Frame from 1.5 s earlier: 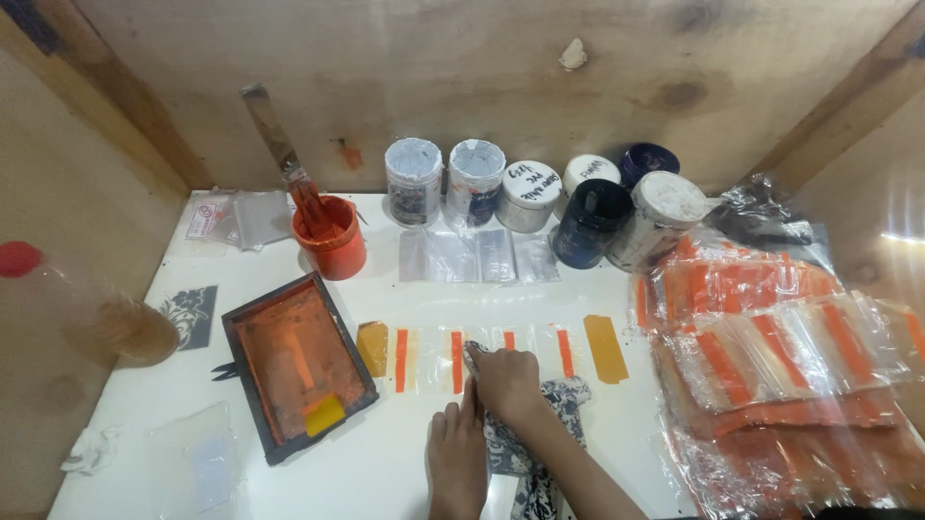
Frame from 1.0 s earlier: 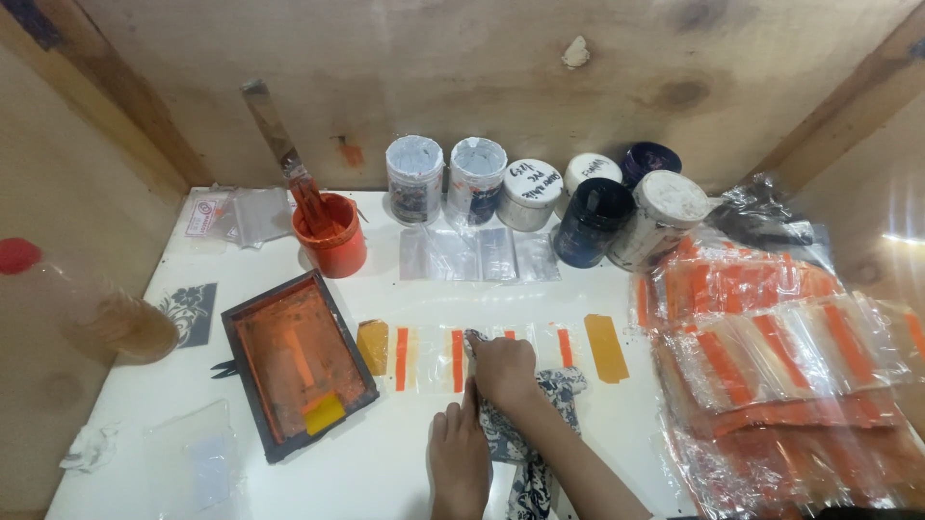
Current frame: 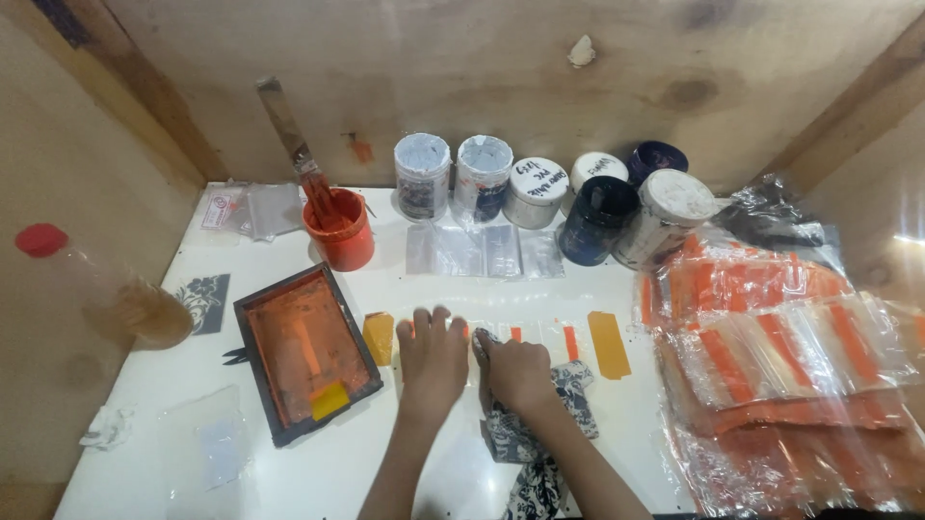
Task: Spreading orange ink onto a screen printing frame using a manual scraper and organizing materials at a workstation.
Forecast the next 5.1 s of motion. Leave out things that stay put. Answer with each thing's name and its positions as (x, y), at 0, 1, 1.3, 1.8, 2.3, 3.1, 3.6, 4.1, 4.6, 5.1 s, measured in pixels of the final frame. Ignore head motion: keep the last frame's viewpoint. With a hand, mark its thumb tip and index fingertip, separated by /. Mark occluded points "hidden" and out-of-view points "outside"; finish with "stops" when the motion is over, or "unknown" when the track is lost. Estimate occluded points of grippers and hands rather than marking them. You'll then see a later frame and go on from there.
black and white patterned cloth: (536, 430) (534, 425) (534, 427) (534, 427) (535, 429) (536, 434) (548, 455) (618, 480) (616, 472) (600, 471)
left hand: (460, 343)/(459, 335) (481, 324)/(458, 306) (481, 324)/(458, 308) (479, 327)/(460, 315) (482, 328)/(462, 308) (481, 326)/(460, 309) (485, 325)/(469, 321) (489, 296)/(470, 322) (485, 311)/(473, 323) (524, 434)/(526, 403)
right hand: (498, 369)/(483, 345) (505, 372)/(477, 334) (507, 373)/(483, 334) (509, 375)/(478, 335) (506, 385)/(479, 342) (510, 393)/(473, 369) (519, 443)/(476, 404) (595, 440)/(591, 392) (612, 420)/(595, 386) (539, 444)/(536, 434)

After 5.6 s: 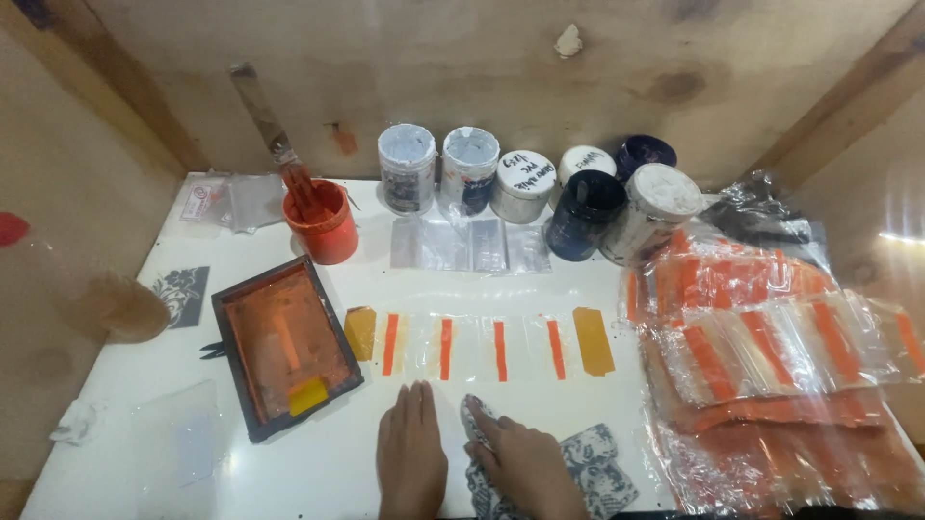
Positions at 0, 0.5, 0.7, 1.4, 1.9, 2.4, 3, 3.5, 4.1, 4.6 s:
black and white patterned cloth: (549, 468) (489, 450) (490, 449) (479, 416) (492, 447) (498, 449) (508, 453) (512, 456) (498, 450) (503, 440)
left hand: (416, 434)/(424, 385) (431, 426)/(426, 384) (440, 428)/(431, 383) (431, 421)/(431, 383) (425, 431)/(418, 385) (406, 395)/(413, 342) (400, 385)/(418, 336) (398, 383)/(419, 335) (412, 379)/(418, 334) (415, 373)/(418, 335)
right hand: (471, 443)/(470, 398) (439, 394)/(431, 367) (440, 388)/(432, 359) (449, 340)/(444, 341) (449, 402)/(438, 367) (442, 435)/(424, 399) (473, 446)/(443, 415) (460, 448)/(442, 400) (430, 428)/(433, 381) (426, 416)/(433, 374)

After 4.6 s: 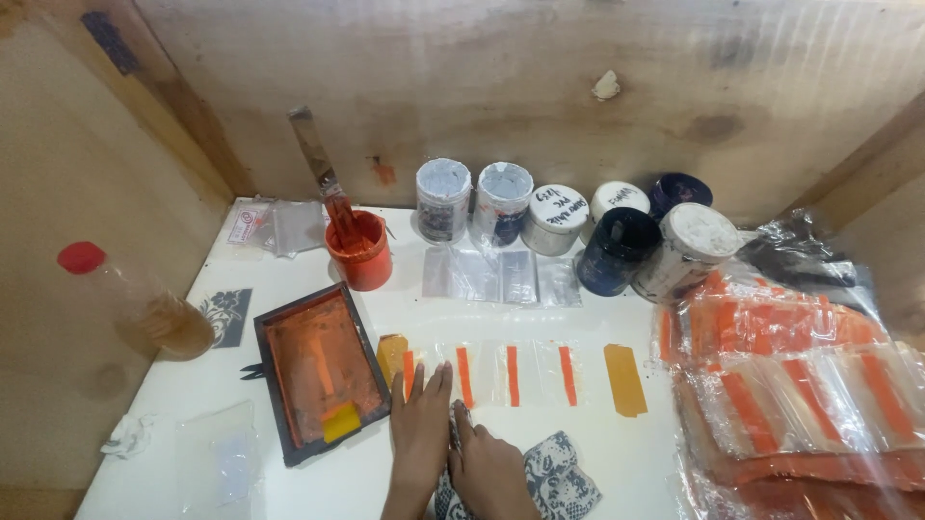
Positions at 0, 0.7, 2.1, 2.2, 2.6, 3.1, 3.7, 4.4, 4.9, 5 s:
clear plastic strip with orange stripes: (488, 376) (491, 372) (496, 379) (495, 381) (515, 378) (512, 384) (505, 368) (503, 376) stops
black and white patterned cloth: (528, 477) (617, 507) (603, 500) (603, 503) (615, 492) (531, 473) (471, 460) (473, 459) stops
left hand: (441, 402)/(444, 363) (422, 412)/(445, 364) (561, 449)/(577, 394) (551, 448)/(565, 393) (574, 444)/(577, 394) (425, 410)/(463, 364) (432, 316)/(431, 320) (444, 340)/(445, 336) stops
right hand: (451, 447)/(458, 403) (601, 454)/(604, 420) (590, 440)/(626, 403) (592, 442)/(628, 405) (581, 434)/(623, 403) (484, 438)/(503, 400) (444, 368)/(459, 338) (442, 383)/(448, 345) (446, 380)/(439, 348) (449, 386)/(439, 353)

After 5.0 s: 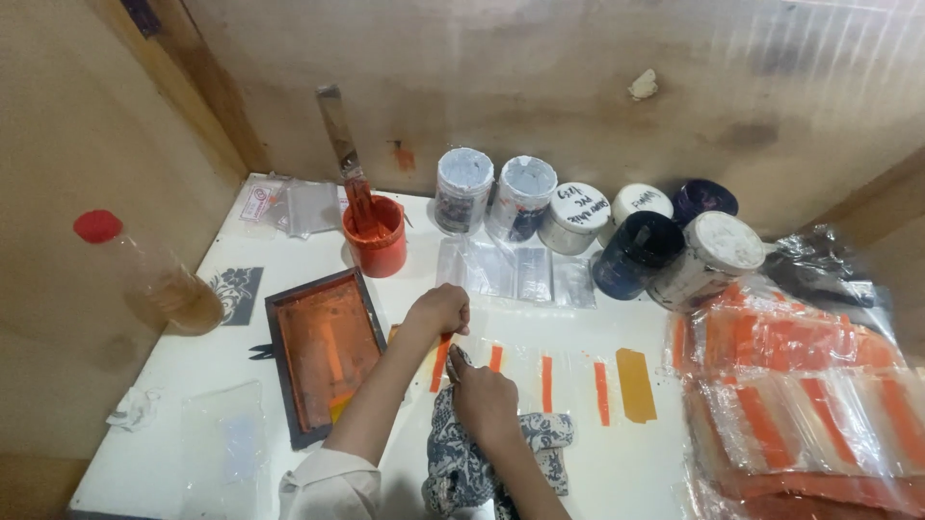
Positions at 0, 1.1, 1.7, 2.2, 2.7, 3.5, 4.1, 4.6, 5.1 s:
black and white patterned cloth: (488, 452) outside (582, 519) (568, 500) (566, 490) (565, 495) (567, 495) (573, 496) (550, 468)
left hand: (459, 333)/(462, 327) (455, 324)/(463, 331) (477, 324)/(466, 327) (529, 369)/(521, 345) (524, 367)/(516, 345) (525, 367)/(519, 345) (528, 366)/(520, 345) (527, 366)/(520, 345) (517, 360)/(517, 344)
right hand: (465, 381)/(455, 348) (519, 482)/(510, 438) (515, 446)/(520, 400) (508, 426)/(515, 384) (505, 427)/(519, 386) (515, 436)/(502, 393) (530, 449)/(499, 401) (531, 430)/(512, 393) (524, 389)/(508, 367)

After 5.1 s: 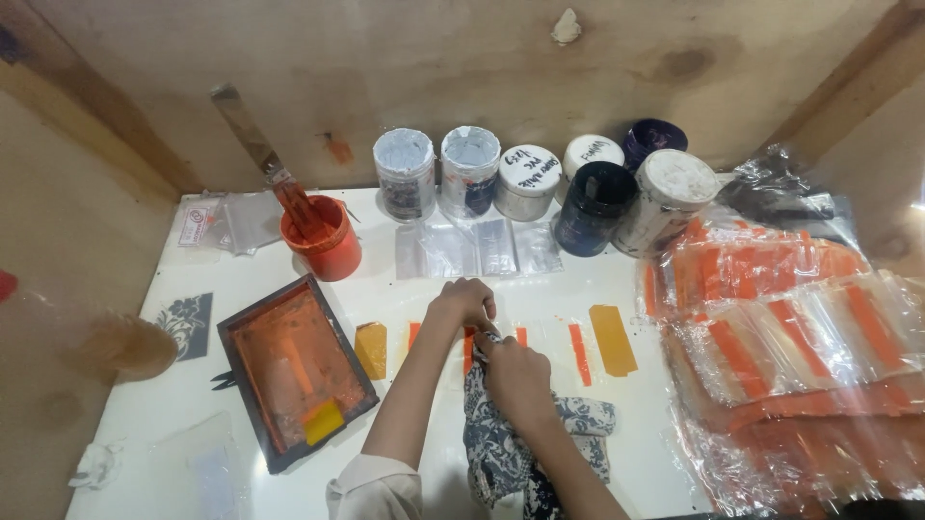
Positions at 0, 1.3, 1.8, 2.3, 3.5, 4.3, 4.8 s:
clear plastic strip with orange stripes: (499, 352) (502, 361) (499, 361) (491, 359) (490, 359) (692, 312) outside
black and white patterned cloth: (526, 439) (559, 453) (536, 445) stops
left hand: (490, 335)/(489, 319) (501, 342)/(495, 323) (438, 319)/(419, 332) (401, 328)/(397, 328) (394, 327)/(392, 324) (502, 300)/(501, 298) (733, 333)/(724, 329)
right hand: (498, 363)/(479, 345) (520, 471)/(476, 441) (521, 423)/(505, 393) (585, 323)/(577, 316) (586, 327)/(583, 324) (854, 295)/(851, 295) outside

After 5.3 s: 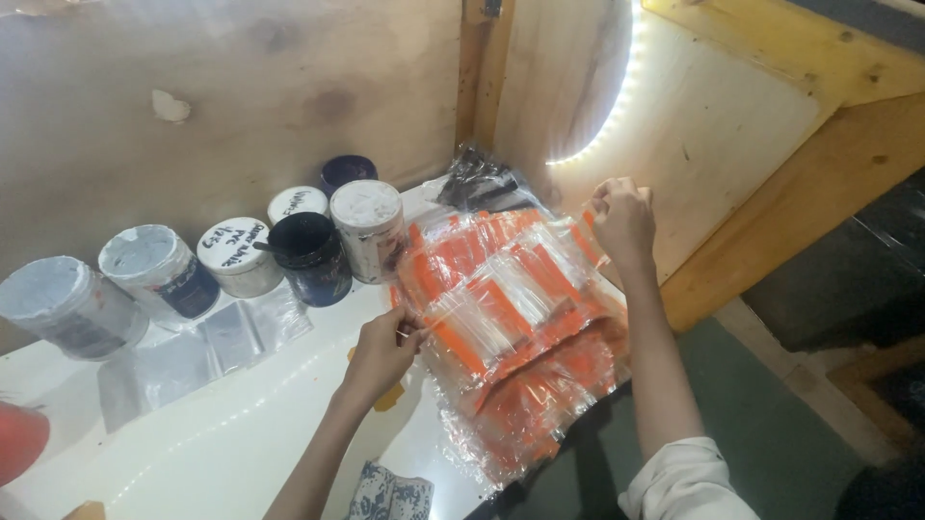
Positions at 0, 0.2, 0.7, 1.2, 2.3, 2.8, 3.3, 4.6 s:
black and white patterned cloth: (389, 495) (389, 495) (389, 495) (389, 495) (333, 466) (286, 472) (405, 445) (349, 519)
left hand: (427, 335)/(425, 331) (420, 332)/(417, 327) (410, 338)/(408, 323) outside outside outside outside outside
right hand: (596, 204)/(596, 205) (586, 205)/(586, 204) (586, 201)/(584, 193) (433, 460)/(417, 433) (195, 518)/(178, 478) (133, 508)/(123, 471) (318, 427)/(320, 388) outside

